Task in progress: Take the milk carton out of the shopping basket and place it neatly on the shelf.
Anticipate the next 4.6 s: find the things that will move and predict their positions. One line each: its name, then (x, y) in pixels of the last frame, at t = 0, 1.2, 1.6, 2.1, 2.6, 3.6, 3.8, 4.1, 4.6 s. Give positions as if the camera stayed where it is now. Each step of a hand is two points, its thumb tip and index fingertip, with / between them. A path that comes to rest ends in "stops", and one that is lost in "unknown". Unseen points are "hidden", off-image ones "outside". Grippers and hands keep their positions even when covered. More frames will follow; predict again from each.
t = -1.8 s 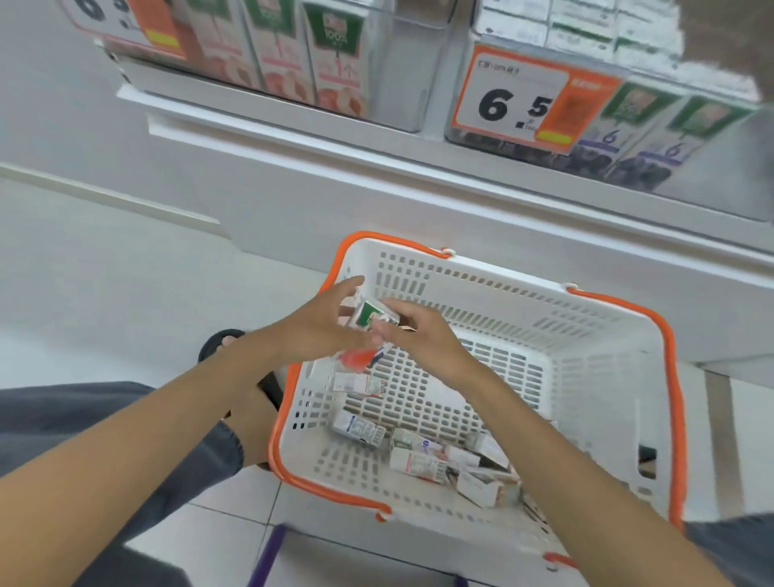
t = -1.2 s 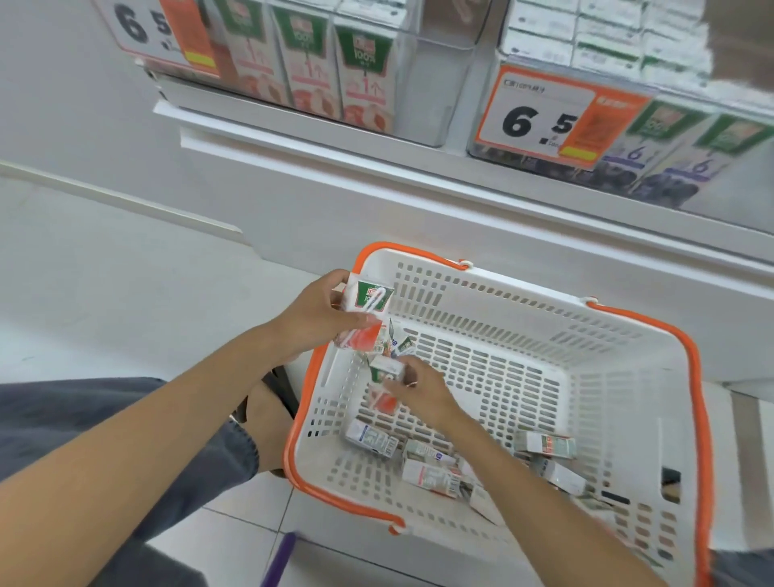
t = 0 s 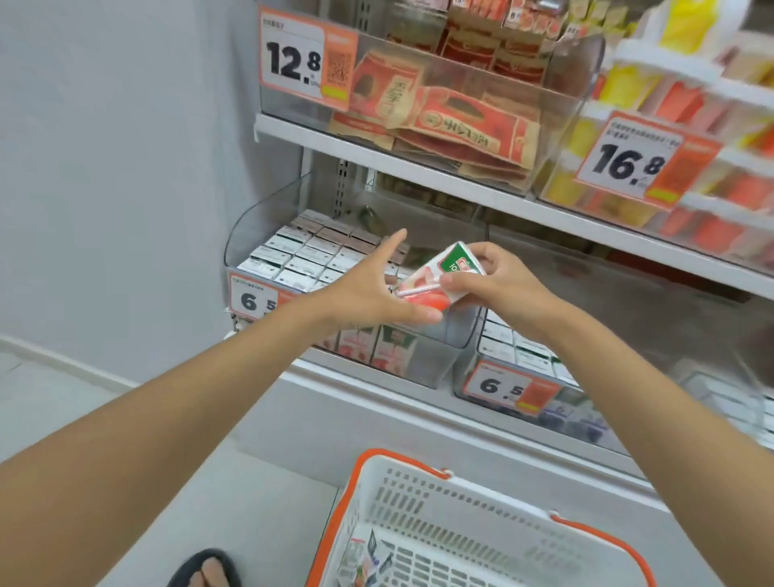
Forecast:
peach juice carton: (438, 278) (412, 279) (412, 279) (412, 279) hidden hidden hidden hidden hidden
peach juice carton: outside outside outside outside outside outside outside (392, 583) (509, 469)
grape juice carton: outside outside outside outside outside outside outside outside (602, 464)
left hand: (440, 316)/(409, 228) (379, 289)/(364, 249) (377, 280)/(364, 252) (386, 390)/(376, 392) (385, 565)/(384, 560) outside outside/(389, 583) (402, 575)/(399, 566) (526, 488)/(514, 454)
right hand: (439, 287)/(450, 263) (400, 276)/(399, 255) (398, 269)/(400, 238) (435, 381)/(422, 372) outside outside outside outside (595, 463)/(592, 445)

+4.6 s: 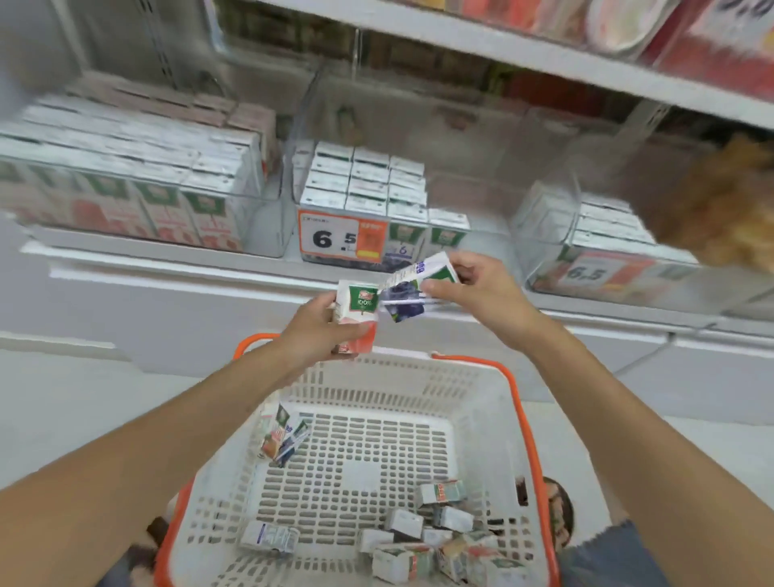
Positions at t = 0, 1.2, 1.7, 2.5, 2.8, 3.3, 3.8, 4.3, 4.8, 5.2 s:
peach juice carton: (356, 317) (269, 119) (255, 194) (252, 206) (255, 217) stops
orange juice carton: (275, 431) (275, 431) (275, 431) (275, 431) (275, 431) (275, 431) (270, 427) (241, 370) (259, 365) (344, 286)
grape juice carton: (293, 442) (293, 442) (293, 442) (293, 442) (293, 442) (293, 442) (293, 442) (293, 442) (310, 401) (406, 281)
left hand: (371, 329)/(365, 304) (233, 175)/(207, 122) (211, 217)/(204, 166) (205, 214)/(201, 164) (204, 215)/(199, 163) (247, 378)/(244, 350) (224, 404)/(220, 386) (234, 379)/(236, 365) (257, 376)/(260, 353) (352, 302)/(349, 270)
right hand: (424, 291)/(420, 275) (275, 119)/(287, 96) (233, 187)/(266, 161) (228, 192)/(250, 180) (230, 218)/(253, 196) (305, 370)/(301, 363) (259, 452)/(276, 408) (282, 411)/(305, 385) (323, 406)/(314, 366) (415, 281)/(407, 239)

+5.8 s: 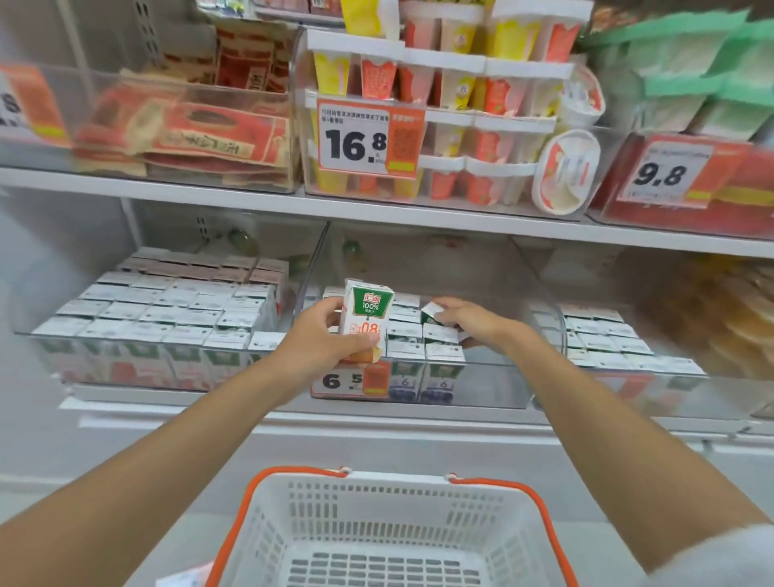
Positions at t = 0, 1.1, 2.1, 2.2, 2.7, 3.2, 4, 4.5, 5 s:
orange juice carton: (365, 321) (676, 312) (722, 376) (722, 376) hidden hidden hidden hidden hidden
grape juice carton: outside outside outside outside outside outside outside (366, 526) (428, 419)
grape juice carton: outside outside outside outside outside outside outside (406, 530) (453, 429)
left hand: (377, 339)/(369, 313) (608, 366)/(575, 278) (591, 389)/(587, 303) (584, 383)/(577, 320) outside/(382, 554) outside outside (384, 511)/(384, 499) (469, 472)/(429, 362)
right hand: (436, 318)/(425, 308) (685, 319)/(675, 290) (662, 348)/(661, 315) (658, 357)/(662, 334) outside outside outside (396, 501)/(389, 475) (436, 444)/(433, 401)

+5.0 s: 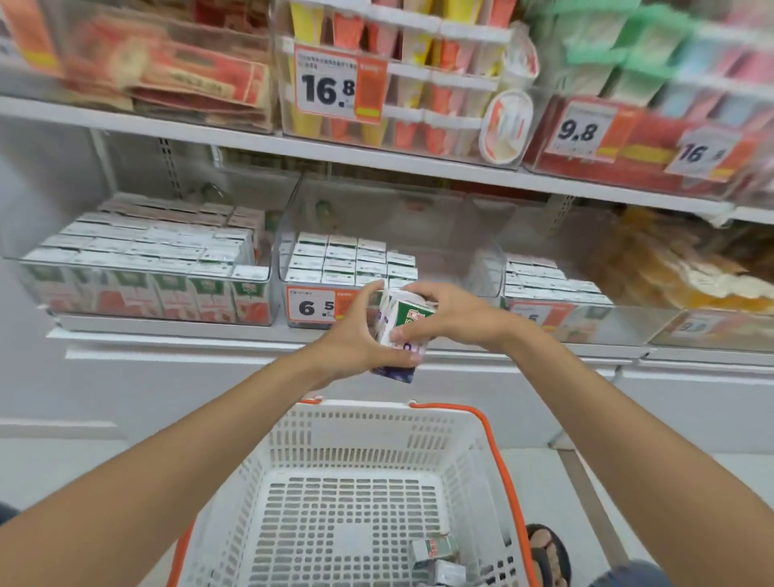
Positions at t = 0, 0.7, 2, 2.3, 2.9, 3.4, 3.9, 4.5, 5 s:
grape juice carton: (388, 329) (436, 308) stops
grape juice carton: (408, 332) (433, 279) hidden hidden hidden hidden hidden hidden hidden
grape juice carton: outside outside outside outside (315, 516) (309, 458) (427, 334) (483, 255) (476, 258)
orange juice carton: hidden hidden hidden hidden outside (363, 464) (467, 343) (597, 260) (560, 253)
left hand: (419, 362)/(390, 286) (372, 281)/(359, 252) (250, 460)/(250, 451) (268, 477)/(271, 466) (317, 524)/(310, 506) (314, 460)/(309, 445) (433, 338)/(425, 320) (488, 255)/(479, 243) (479, 259)/(469, 245)
right hand: (393, 341)/(392, 313) (418, 268)/(422, 279) (264, 582)/(274, 551) outside/(282, 586) outside/(358, 572) (371, 461)/(359, 436) (471, 341)/(459, 320) (604, 264)/(598, 245) (552, 255)/(552, 231)

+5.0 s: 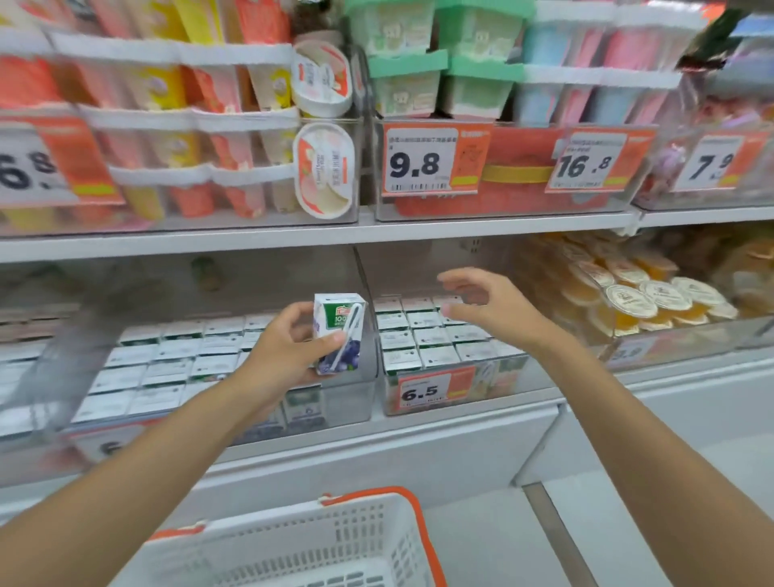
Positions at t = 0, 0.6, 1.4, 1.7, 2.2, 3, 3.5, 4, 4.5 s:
grape juice carton: (339, 333) (300, 353) stops
orange juice carton: outside outside outside outside outside (190, 517) (184, 388) (262, 340) (496, 276)
grape juice carton: outside outside outside outside outside (210, 530) (300, 301) (300, 320) (299, 338)
left hand: (342, 335)/(332, 314) (203, 410)/(202, 365) outside outside outside (199, 535)/(200, 523) (181, 412)/(179, 392) (275, 385)/(267, 344) (429, 380)/(396, 273)
right hand: (439, 309)/(436, 276) (285, 365)/(297, 345) outside outside outside (230, 529)/(227, 493) (308, 307)/(313, 278) (243, 316)/(250, 276) (494, 279)/(500, 254)

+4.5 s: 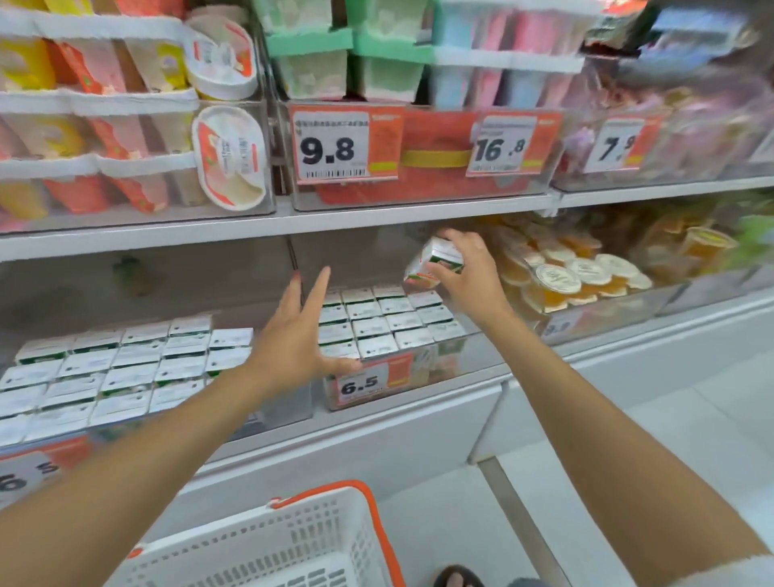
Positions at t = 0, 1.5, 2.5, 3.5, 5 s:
peach juice carton: outside outside outside (260, 444) (318, 381)
orange juice carton: outside outside outside (305, 452) (469, 354)
left hand: (366, 370)/(328, 265) outside outside (252, 483)/(246, 461) (327, 415)/(302, 369)
right hand: (429, 265)/(434, 240) outside outside (313, 434)/(323, 435) (322, 365)/(309, 326)

